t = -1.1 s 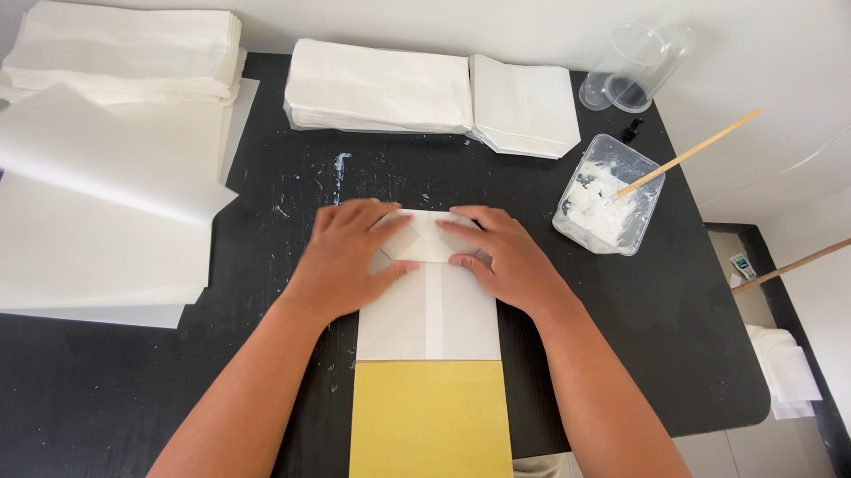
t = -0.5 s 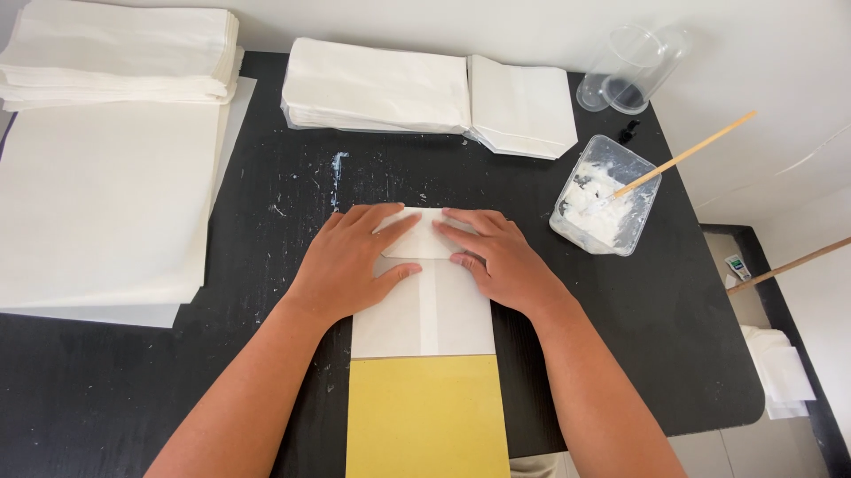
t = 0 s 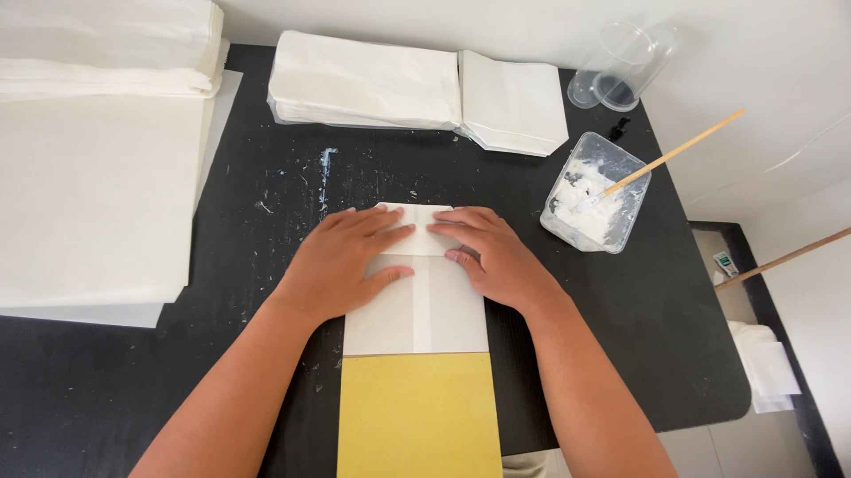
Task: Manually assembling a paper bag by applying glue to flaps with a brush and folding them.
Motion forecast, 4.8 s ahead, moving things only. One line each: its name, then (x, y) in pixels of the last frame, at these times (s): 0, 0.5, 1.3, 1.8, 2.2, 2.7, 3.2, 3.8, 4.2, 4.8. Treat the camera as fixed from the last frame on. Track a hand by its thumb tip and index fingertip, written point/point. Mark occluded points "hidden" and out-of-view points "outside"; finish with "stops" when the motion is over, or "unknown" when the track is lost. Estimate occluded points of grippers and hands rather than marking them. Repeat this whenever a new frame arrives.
yellow cardboard template: (418, 385) (418, 385) (418, 385) (418, 385) (418, 385) (418, 385) (418, 385) (418, 385) (418, 385) (398, 412)
left hand: (411, 270)/(410, 231) (385, 255)/(376, 212) (400, 265)/(391, 221) (405, 261)/(404, 220) (406, 258)/(407, 226) (395, 255)/(390, 220) (410, 260)/(410, 215) (380, 240)/(357, 203) (383, 246)/(372, 199) (395, 217)/(389, 204)
right hand: (449, 250)/(429, 232) (451, 251)/(430, 236) (450, 248)/(437, 223) (436, 255)/(424, 221) (435, 254)/(424, 232) (436, 254)/(429, 228) (433, 255)/(424, 220) (445, 255)/(449, 208) (448, 258)/(456, 188) (454, 220)/(465, 185)

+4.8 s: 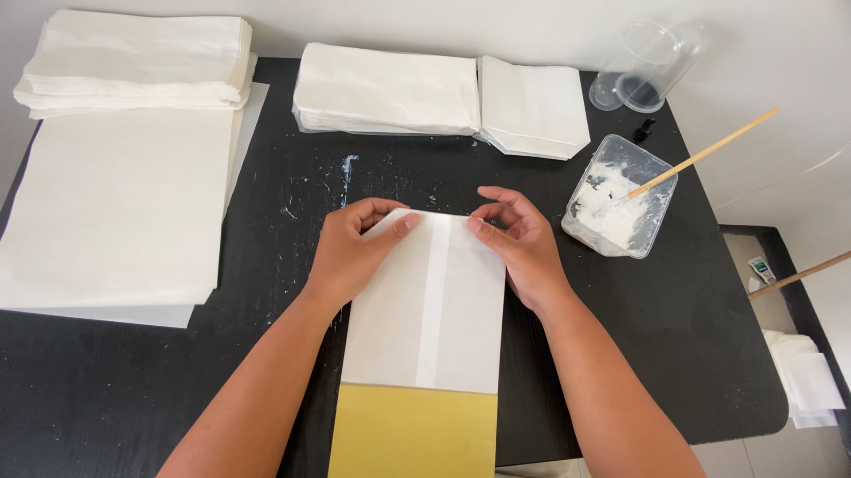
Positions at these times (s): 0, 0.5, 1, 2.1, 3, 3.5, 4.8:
white paper bag: (428, 299) (445, 330) (499, 202) (442, 165) (548, 82) (527, 89) (532, 101)
yellow cardboard template: (416, 416) (421, 439) (359, 231) (205, 117) (144, 158) (189, 143) (232, 150)
left hand: (414, 222)/(408, 209) (428, 244)/(433, 237) (384, 212)/(386, 172) (200, 149)/(207, 144) (237, 177)/(252, 171) (260, 173)/(271, 167) (278, 176)/(284, 169)
right hand: (473, 225)/(484, 190) (474, 252)/(472, 219) (593, 181)/(604, 171) (537, 199)/(529, 212) (584, 146)/(595, 124) (522, 123)/(546, 112) (512, 152)/(535, 133)

